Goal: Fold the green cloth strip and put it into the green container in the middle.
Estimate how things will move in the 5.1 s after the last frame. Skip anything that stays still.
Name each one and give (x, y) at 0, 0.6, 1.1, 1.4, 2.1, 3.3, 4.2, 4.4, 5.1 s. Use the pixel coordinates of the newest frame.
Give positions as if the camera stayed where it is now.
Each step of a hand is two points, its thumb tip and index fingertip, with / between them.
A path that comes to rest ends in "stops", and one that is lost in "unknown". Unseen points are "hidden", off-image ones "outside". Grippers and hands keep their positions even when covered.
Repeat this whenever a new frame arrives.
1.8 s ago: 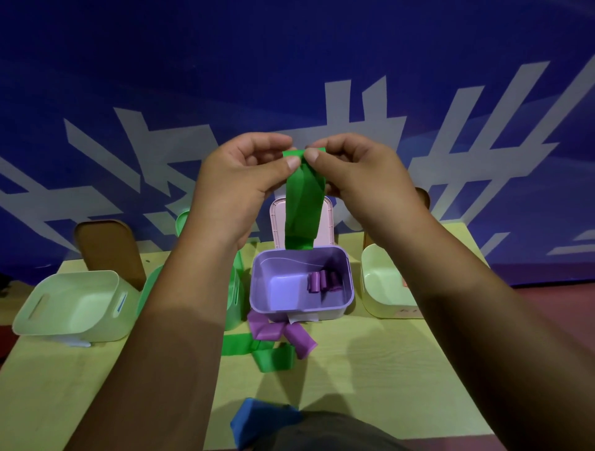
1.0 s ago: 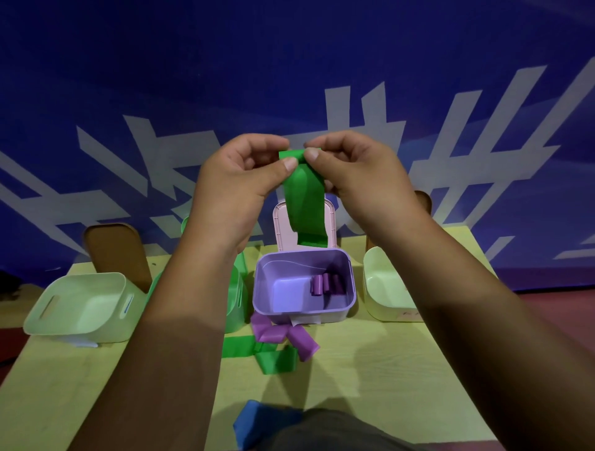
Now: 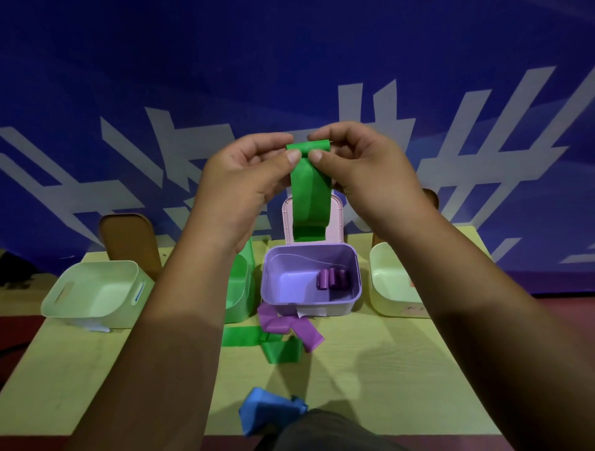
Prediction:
green cloth strip: (311, 188) (316, 191) (317, 190) (323, 187) (321, 183) (309, 183) (299, 179) (298, 180) (286, 185)
left hand: (291, 160)/(288, 145) (294, 164)/(293, 147) (300, 167)/(296, 143) (302, 164)/(298, 149) (299, 161)/(298, 147) (289, 170)/(285, 156) (288, 186)/(287, 158) (286, 188)/(288, 157) (275, 180)/(273, 178)
right hand: (316, 156)/(314, 144) (326, 156)/(320, 149) (330, 154)/(324, 153) (331, 158)/(326, 146) (326, 153)/(321, 146) (312, 159)/(314, 147) (306, 183)/(304, 155) (302, 193)/(303, 160) (295, 194)/(290, 176)

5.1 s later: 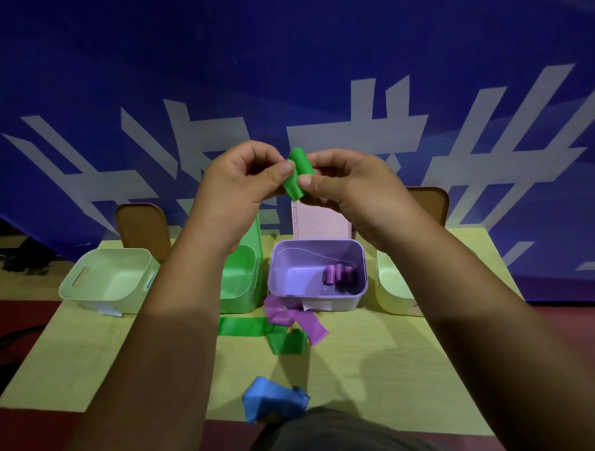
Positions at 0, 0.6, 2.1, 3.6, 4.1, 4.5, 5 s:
green cloth strip: (297, 174) (303, 171) (158, 237) hidden hidden (246, 281) (246, 281)
left hand: (286, 169)/(284, 167) (296, 170)/(284, 161) (150, 238)/(151, 229) (240, 277)/(244, 280) (242, 279)/(242, 281) (238, 270)/(238, 276) (246, 278)/(251, 283)
right hand: (305, 183)/(300, 166) (296, 187)/(307, 165) (162, 254)/(166, 242) (250, 248)/(246, 252) (251, 251)/(246, 253) (264, 252)/(258, 251) (271, 286)/(260, 288)

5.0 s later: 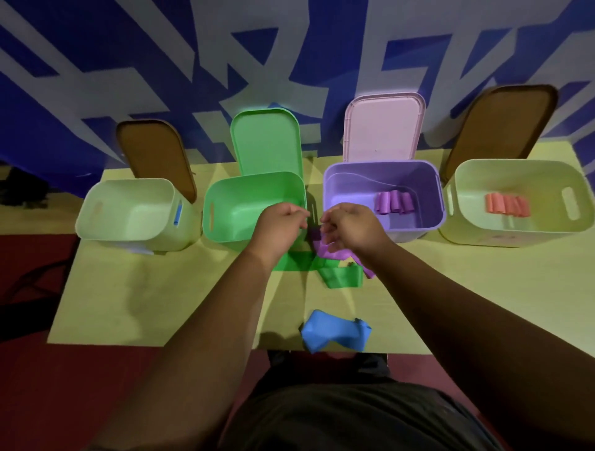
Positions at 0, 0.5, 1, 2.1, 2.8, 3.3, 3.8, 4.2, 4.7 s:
green cloth strip: (340, 275) (340, 275) (342, 292) (377, 152) (427, 113) (414, 146) (424, 151) (400, 140) (347, 78)
green cloth strip: (293, 262) (293, 262) (278, 269) (294, 270) stops
left hand: (302, 213)/(308, 218) (325, 277)/(332, 267) (319, 293)/(329, 288) (339, 139)/(351, 108) (418, 51)/(441, 33) (415, 51)/(423, 51) (442, 20)/(440, 56) outside/(399, 0) outside
right hand: (334, 221)/(324, 224) (354, 244)/(344, 250) (360, 290)/(350, 277) (380, 126)/(372, 134) (494, 27)/(442, 110) (485, 53)/(470, 61) (465, 59)/(457, 68) (425, 37)/(421, 63) outside

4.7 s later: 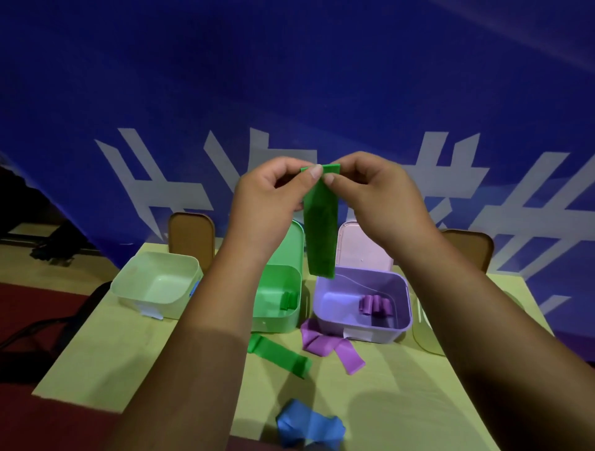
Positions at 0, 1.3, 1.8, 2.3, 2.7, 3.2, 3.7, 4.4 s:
green cloth strip: (321, 221) (317, 201) (302, 213) (302, 224) (298, 214) (294, 215) (293, 201) (302, 207)
left hand: (311, 169)/(315, 172) (287, 259)/(299, 251) (278, 217)/(291, 200) (297, 162)/(302, 154) (295, 154)/(299, 150) (290, 147)/(293, 144) (289, 135)/(292, 135) (299, 136)/(302, 143)
right hand: (329, 175)/(326, 176) (330, 161)/(328, 160) (320, 170)/(314, 172) (321, 174)/(314, 175) (321, 166)/(310, 169) (308, 167)/(307, 162) (308, 164)/(299, 158) (310, 170)/(301, 169)

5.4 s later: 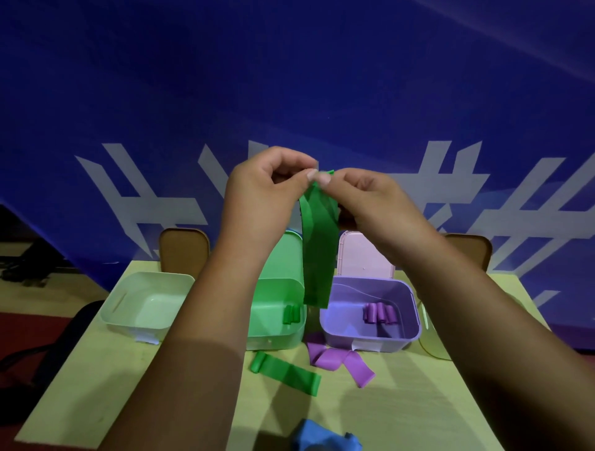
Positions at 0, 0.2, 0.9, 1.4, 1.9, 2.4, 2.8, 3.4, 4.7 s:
green cloth strip: (320, 239) (322, 249) (323, 243) (330, 244) (332, 240) (326, 240) (305, 246) (288, 250) (351, 246)
left hand: (309, 174)/(311, 165) (308, 176)/(308, 165) (310, 197)/(306, 177) (322, 199)/(316, 177) (323, 189)/(320, 181) (313, 199)/(310, 183) (291, 197)/(286, 185) (271, 201)/(273, 199) (339, 192)/(338, 180)
right hand: (323, 178)/(315, 196) (324, 171)/(315, 196) (328, 187)/(315, 194) (334, 189)/(325, 195) (338, 189)/(331, 183) (329, 190)/(326, 183) (312, 197)/(311, 190) (296, 196)/(293, 189) (357, 180)/(353, 180)

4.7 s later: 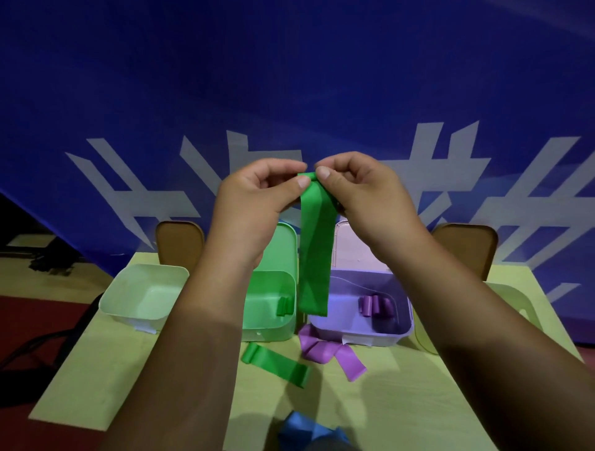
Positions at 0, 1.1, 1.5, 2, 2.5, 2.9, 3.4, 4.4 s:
green cloth strip: (316, 242) (351, 223) (356, 255) (340, 225) (334, 218) (328, 221) (335, 220) (331, 213)
left hand: (302, 185)/(301, 171) (338, 193)/(340, 187) (333, 183)/(336, 187) (329, 183)/(331, 179) (322, 188)/(320, 171) (320, 183)/(317, 173) (321, 178)/(320, 176) (321, 182)/(321, 169)
right hand: (321, 171)/(318, 171) (358, 182)/(357, 189) (357, 185)/(356, 181) (350, 179)/(348, 182) (343, 175)/(343, 173) (335, 178)/(338, 169) (341, 177)/(346, 166) (346, 171)/(340, 169)

